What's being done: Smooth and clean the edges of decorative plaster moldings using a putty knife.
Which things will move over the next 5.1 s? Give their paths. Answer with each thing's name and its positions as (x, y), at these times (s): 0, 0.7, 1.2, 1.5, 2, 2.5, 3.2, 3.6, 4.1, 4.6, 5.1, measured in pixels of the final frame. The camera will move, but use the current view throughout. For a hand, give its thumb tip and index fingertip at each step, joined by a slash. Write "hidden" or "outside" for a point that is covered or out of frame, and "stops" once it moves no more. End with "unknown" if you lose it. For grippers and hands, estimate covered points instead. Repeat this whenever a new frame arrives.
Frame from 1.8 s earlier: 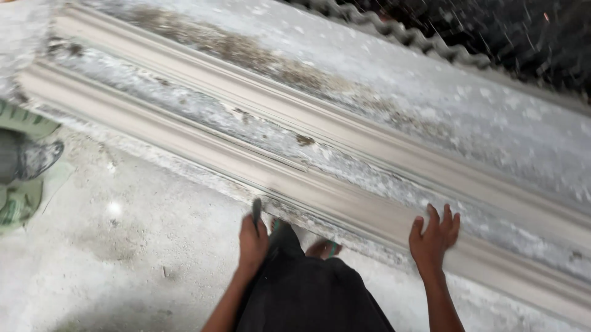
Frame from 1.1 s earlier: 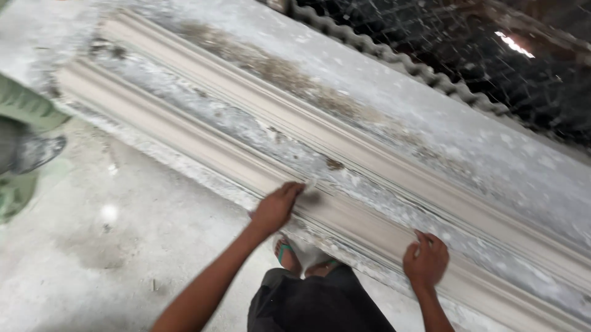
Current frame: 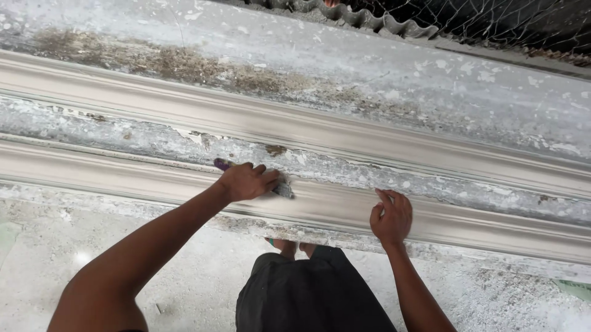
putty knife with purple handle: (256, 178) (261, 182) (261, 179) (260, 177) (294, 183) (286, 185) (315, 191) (307, 194) (336, 196) (339, 196) (359, 199)
left hand: (264, 184)/(274, 180) (268, 187)/(280, 183) (269, 185)/(280, 181) (269, 184)/(278, 180) (307, 192)/(312, 187) (296, 191)/(304, 187) (321, 196)/(334, 191) (315, 200)/(325, 196) (345, 201)/(355, 199) (347, 202)/(358, 199) (367, 208)/(376, 203)
right hand: (381, 203)/(376, 192) (382, 204)/(377, 192) (383, 205)/(378, 193) (382, 204)/(378, 192) (382, 206)/(377, 193) (386, 210)/(382, 196) (408, 217)/(401, 203) (478, 229)/(485, 220) (476, 227)/(480, 215) (481, 231)/(486, 219) (482, 230)/(485, 217)

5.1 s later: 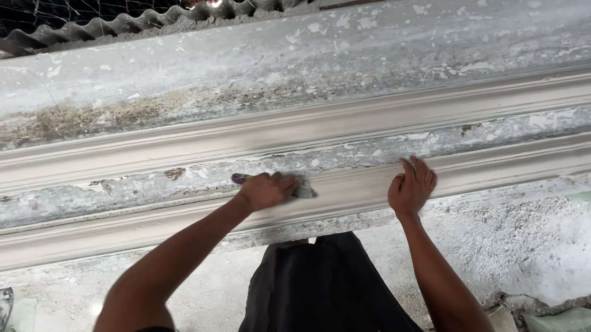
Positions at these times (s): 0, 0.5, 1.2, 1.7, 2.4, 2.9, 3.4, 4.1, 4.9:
putty knife with purple handle: (274, 185) (304, 181) (334, 172) (319, 181) (329, 171) (351, 165) (374, 164) (393, 162) (410, 157)
left hand: (285, 191)/(293, 183) (314, 184)/(321, 180) (344, 178)/(351, 173) (331, 179)/(336, 171) (338, 173)/(345, 170) (360, 168)/(370, 164) (387, 168)/(391, 163) (403, 166)/(409, 161) (418, 159)/(423, 156)
right hand: (402, 173)/(400, 159) (401, 173)/(400, 157) (403, 173)/(404, 157) (488, 155)/(503, 144) (496, 154)/(511, 141) (497, 154)/(511, 142) (498, 154)/(511, 140) (498, 153)/(511, 139) (502, 150)/(515, 136)

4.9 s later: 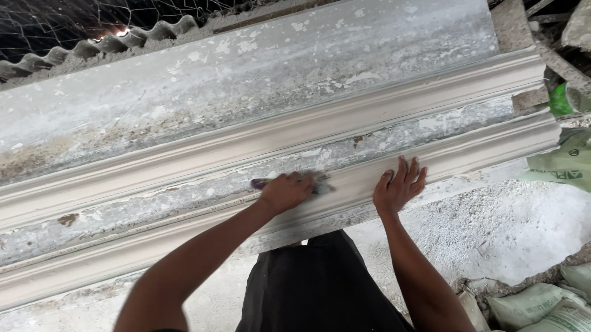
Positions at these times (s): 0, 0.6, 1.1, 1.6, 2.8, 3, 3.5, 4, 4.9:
putty knife with purple handle: (293, 184) (329, 180) (323, 175) (321, 185) (355, 177) (387, 171) (395, 171) (415, 172) (459, 160)
left hand: (301, 186)/(306, 183) (335, 180)/(341, 176) (331, 174)/(324, 172) (329, 186)/(333, 181) (362, 181)/(367, 176) (396, 170)/(400, 165) (403, 174)/(407, 169) (425, 172)/(430, 167) (468, 163)/(473, 157)
right hand: (388, 171)/(400, 157) (390, 173)/(401, 158) (425, 173)/(432, 159) (484, 154)/(493, 142) (495, 152)/(503, 139) (495, 153)/(503, 139) (500, 153)/(508, 138) (499, 159)/(509, 145) (556, 139)/(556, 135)

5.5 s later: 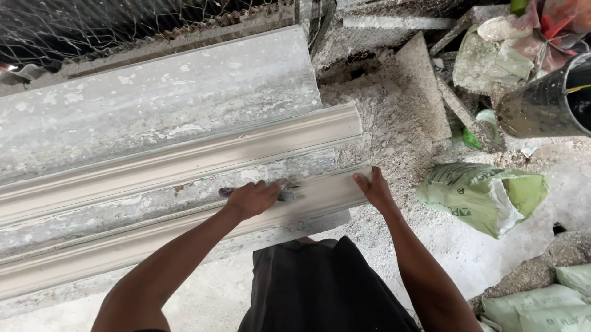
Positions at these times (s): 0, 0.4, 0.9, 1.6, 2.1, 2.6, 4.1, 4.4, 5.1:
putty knife with purple handle: (260, 193) (279, 193) (309, 187) (331, 187) (317, 186) (268, 217) (431, 233) (424, 216) (427, 208)
left hand: (267, 198)/(274, 193) (287, 194)/(291, 191) (316, 189)/(318, 188) (333, 186)/(332, 187) (330, 185)/(319, 186) (270, 224)/(267, 213) (329, 181)/(321, 167) (341, 181)/(334, 168) (343, 179)/(337, 167)
right hand: (351, 175)/(368, 172) (367, 169)/(365, 173) (371, 172)/(367, 174) (385, 186)/(379, 183) (381, 189)/(375, 185) (371, 175)/(369, 173) (438, 247)/(432, 234) (431, 228)/(426, 216) (434, 219)/(428, 208)

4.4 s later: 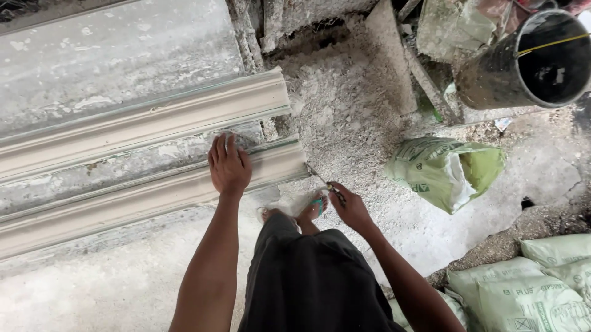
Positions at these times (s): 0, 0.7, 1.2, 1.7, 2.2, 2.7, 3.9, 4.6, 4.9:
putty knife with purple handle: (326, 184) (327, 176) (331, 171) (327, 166) (324, 159) (320, 152) (309, 118) (308, 108) (313, 110)
left hand: (239, 149)/(232, 135) (242, 147)/(236, 134) (241, 147)/(236, 134) (241, 145)/(236, 133) (241, 145)/(237, 133) (240, 145)/(237, 133) (251, 148)/(243, 124) stops
right hand: (330, 196)/(329, 185) (332, 187)/(329, 177) (334, 181)/(332, 172) (331, 176)/(329, 168) (328, 168)/(327, 160) (323, 160)/(321, 154) (311, 128)/(311, 120) (312, 117)/(311, 109) (311, 115)/(312, 110)

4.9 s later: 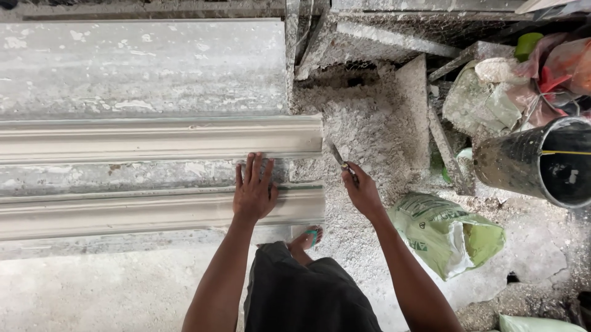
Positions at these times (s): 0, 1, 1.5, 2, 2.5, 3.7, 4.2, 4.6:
putty knife with purple handle: (344, 165) (341, 152) (338, 150) (341, 144) (339, 144) (351, 157) (342, 221) (329, 236)
right hand: (342, 171)/(342, 164) (341, 160)/(340, 154) (338, 157)/(339, 153) (344, 149)/(342, 146) (339, 151)/(337, 147) (352, 160)/(350, 160) (347, 229)/(342, 224) (330, 235)/(329, 234)

